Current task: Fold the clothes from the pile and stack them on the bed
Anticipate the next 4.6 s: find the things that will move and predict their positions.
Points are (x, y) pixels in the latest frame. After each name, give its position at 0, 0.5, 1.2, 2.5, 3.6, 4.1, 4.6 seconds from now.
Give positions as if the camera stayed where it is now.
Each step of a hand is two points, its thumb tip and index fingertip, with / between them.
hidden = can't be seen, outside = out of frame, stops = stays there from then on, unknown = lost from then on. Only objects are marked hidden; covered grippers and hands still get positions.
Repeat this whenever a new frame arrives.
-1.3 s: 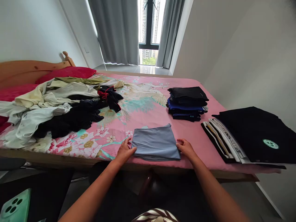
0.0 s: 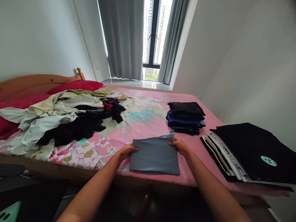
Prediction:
grey-blue shorts: (154, 155) (156, 155) (153, 153) (182, 114) (187, 112) (188, 112) (187, 110)
left hand: (140, 149)/(141, 145) (123, 163)/(131, 159) (147, 156)/(145, 145) (172, 106)/(167, 103) (145, 133)/(143, 128) (147, 133)/(144, 129) (141, 132)/(141, 130)
right hand: (170, 143)/(168, 140) (186, 165)/(183, 164) (160, 154)/(161, 146) (204, 107)/(202, 103) (183, 110)/(187, 107) (182, 111)/(186, 108) (143, 150)/(145, 143)

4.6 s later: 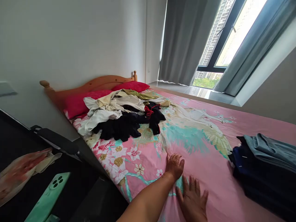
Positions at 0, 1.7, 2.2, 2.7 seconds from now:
black shorts with white lettering: (118, 129) hidden hidden (189, 214)
left hand: (183, 160)/(182, 156) outside (142, 210)/(141, 192) outside

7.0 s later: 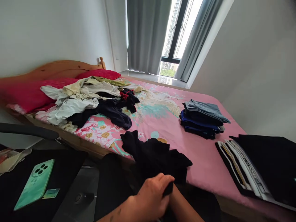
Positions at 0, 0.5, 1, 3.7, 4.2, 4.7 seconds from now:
black shorts with white lettering: (156, 160) (150, 171) (158, 159) (166, 177) (161, 168) (156, 160)
left hand: (167, 197)/(175, 181) (178, 220)/(184, 199) (142, 154)/(144, 155) outside unknown

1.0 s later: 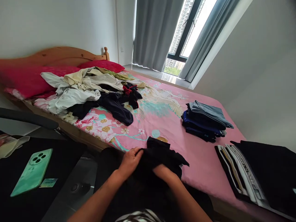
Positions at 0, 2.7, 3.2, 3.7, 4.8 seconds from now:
black shorts with white lettering: (160, 158) (168, 178) (163, 168) (158, 159) (177, 160)
left hand: (143, 152)/(145, 153) outside unknown

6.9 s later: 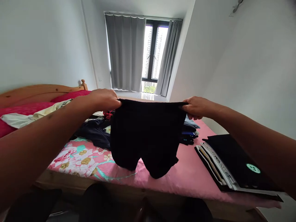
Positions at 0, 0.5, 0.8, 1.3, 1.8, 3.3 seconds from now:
black shorts with white lettering: (147, 136) (150, 127) (145, 128) (150, 99) (144, 161) (143, 160)
left hand: (118, 104)/(120, 104) (121, 108)/(123, 110) (118, 104)/(120, 110) (122, 77)/(123, 74) (123, 191)/(128, 181) (115, 196)/(125, 186)
right hand: (181, 110)/(180, 111) (186, 108)/(180, 106) (185, 109)/(179, 108) (194, 88)/(186, 80) (176, 186)/(169, 175) (168, 191)/(163, 180)

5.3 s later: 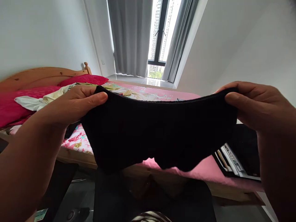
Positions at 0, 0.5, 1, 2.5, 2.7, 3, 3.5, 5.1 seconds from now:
black shorts with white lettering: (155, 131) (150, 150) (152, 157) (153, 127) (148, 116) (140, 96) (154, 131) (163, 139)
left hand: (106, 94)/(103, 105) (131, 114)/(131, 122) (152, 153)/(152, 155) (142, 97)/(144, 98) (139, 89)/(140, 89) (136, 74)/(136, 72) (163, 152)/(166, 147) (134, 128)/(134, 129)
right hand: (223, 96)/(213, 98) (178, 116)/(178, 120) (154, 160)/(151, 154) unknown

